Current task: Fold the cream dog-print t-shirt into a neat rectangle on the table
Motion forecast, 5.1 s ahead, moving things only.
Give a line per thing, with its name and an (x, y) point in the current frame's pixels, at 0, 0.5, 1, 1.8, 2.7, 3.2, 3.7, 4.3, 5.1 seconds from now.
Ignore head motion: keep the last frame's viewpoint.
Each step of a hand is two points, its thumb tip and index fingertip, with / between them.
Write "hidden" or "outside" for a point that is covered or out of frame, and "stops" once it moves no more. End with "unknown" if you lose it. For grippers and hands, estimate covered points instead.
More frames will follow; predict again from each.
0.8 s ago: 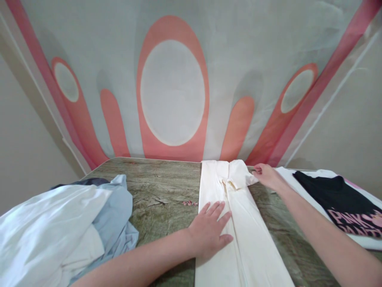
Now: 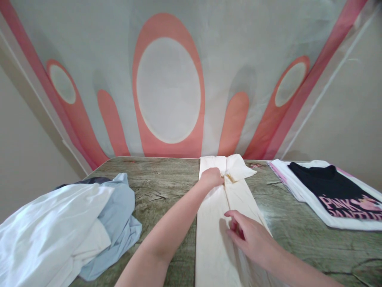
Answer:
cream dog-print t-shirt: (229, 210) (229, 213) (230, 214) (233, 211) (234, 212) (235, 213) (235, 214) (237, 215) (242, 214)
left hand: (224, 181)/(219, 178) (222, 179)/(218, 178) (222, 176)/(217, 177) (223, 174)/(219, 173) (222, 175)/(218, 174) (221, 174)/(218, 175) (221, 174)/(219, 176) (223, 174)/(220, 176) (222, 171)/(218, 172)
right hand: (232, 232)/(225, 220) (232, 237)/(225, 217) (234, 222)/(229, 210) (237, 204)/(234, 190) (235, 215)/(238, 220) (232, 232)/(239, 239) (235, 238)/(247, 245) (239, 238)/(249, 243) (249, 231)/(254, 234)

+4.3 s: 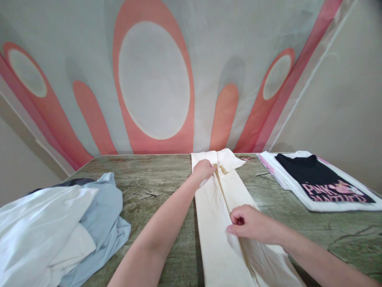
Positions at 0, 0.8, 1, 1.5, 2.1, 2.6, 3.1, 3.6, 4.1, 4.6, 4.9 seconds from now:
left hand: (214, 169)/(211, 170) (213, 165)/(210, 167) (214, 165)/(211, 167) (217, 164)/(212, 169) (193, 172)/(196, 167) (199, 182)/(199, 173) (204, 190)/(201, 176) (199, 180)/(195, 169) (193, 178)/(195, 168) stops
right hand: (229, 229)/(239, 234) (239, 222)/(244, 224) (241, 222)/(246, 224) (243, 225)/(247, 225) (237, 202)/(237, 202) (215, 194)/(211, 180) (216, 195)/(213, 181) (212, 193)/(210, 179) (202, 182)/(203, 172) (200, 200)/(190, 193) (205, 228)/(190, 217)

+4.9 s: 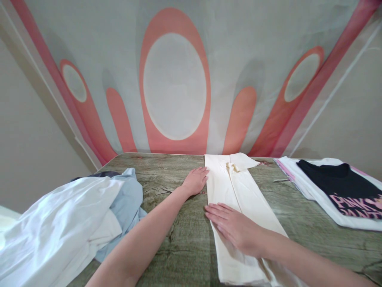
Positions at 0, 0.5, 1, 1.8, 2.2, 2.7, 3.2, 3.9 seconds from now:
left hand: (207, 177)/(210, 171) (207, 177)/(209, 170) (210, 164)/(206, 157) (212, 184)/(214, 176) (213, 207)/(215, 190) (217, 239)/(220, 210) (220, 271)/(225, 222) (213, 253)/(209, 238)
right hand: (219, 226)/(204, 214) (231, 200)/(222, 189) (245, 172)/(247, 167) (223, 181)/(217, 174) (219, 188)/(213, 178) unknown

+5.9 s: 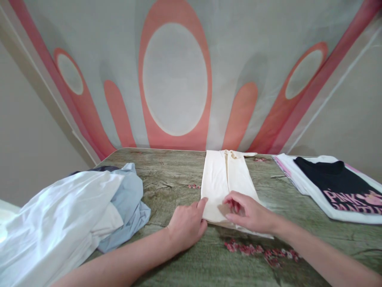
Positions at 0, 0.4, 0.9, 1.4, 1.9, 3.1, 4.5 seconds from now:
cream dog-print t-shirt: (230, 187) (230, 186) (230, 187) (230, 186) (229, 187) (231, 191) (230, 203)
left hand: (202, 219)/(206, 201) (202, 219)/(206, 199) (202, 217)/(205, 195) (200, 224)/(206, 206) (208, 217)/(205, 212) (215, 247)/(212, 225) (226, 160)/(226, 155)
right hand: (229, 215)/(225, 205) (233, 223)/(226, 217) (234, 222)/(231, 221) (238, 226)/(231, 225) (238, 228)/(233, 230) (241, 197)/(237, 197) (236, 209)/(242, 215)

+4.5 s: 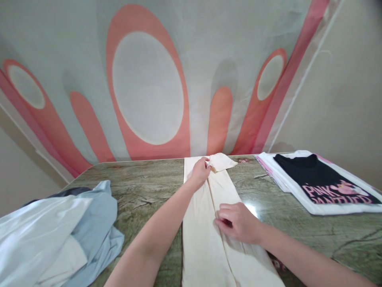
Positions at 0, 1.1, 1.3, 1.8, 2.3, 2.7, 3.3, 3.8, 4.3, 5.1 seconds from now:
left hand: (210, 167)/(210, 161) (209, 168)/(213, 162) (220, 175)/(227, 172) (227, 183)/(232, 177) (235, 188)/(232, 175) (235, 188)/(232, 175) (232, 186)/(232, 176) (242, 219)/(240, 198) (248, 241)/(247, 215) (254, 254)/(254, 222)
right hand: (221, 221)/(227, 227) (234, 186)/(226, 177) (233, 188)/(225, 179) (237, 201)/(228, 187) (266, 242)/(246, 223) (265, 238)/(247, 228) (251, 255)/(235, 219) (252, 222)/(238, 202) (231, 193)/(225, 179) (224, 188)/(222, 174)

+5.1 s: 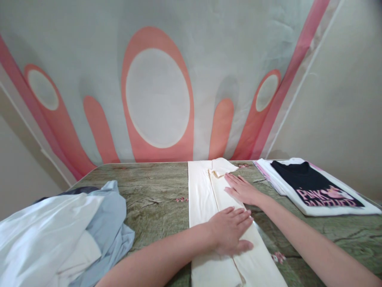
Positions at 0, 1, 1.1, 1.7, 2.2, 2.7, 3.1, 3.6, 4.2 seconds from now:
cream dog-print t-shirt: (221, 217) (221, 218) (221, 218) (223, 217) (221, 209) (221, 208) stops
left hand: (256, 247)/(255, 220) (278, 286)/(272, 239) outside/(275, 242) outside (228, 191)/(226, 179) (221, 193)/(221, 182) (206, 177)/(207, 174) (210, 177)/(197, 166) (213, 180)/(211, 186)
right hand: (227, 190)/(224, 177) (221, 199)/(216, 187) (221, 199)/(216, 187) (228, 217)/(228, 206) (243, 177)/(243, 174) (238, 178)/(239, 172) (226, 158)/(227, 155) (214, 165)/(214, 162) (218, 175)/(214, 172)

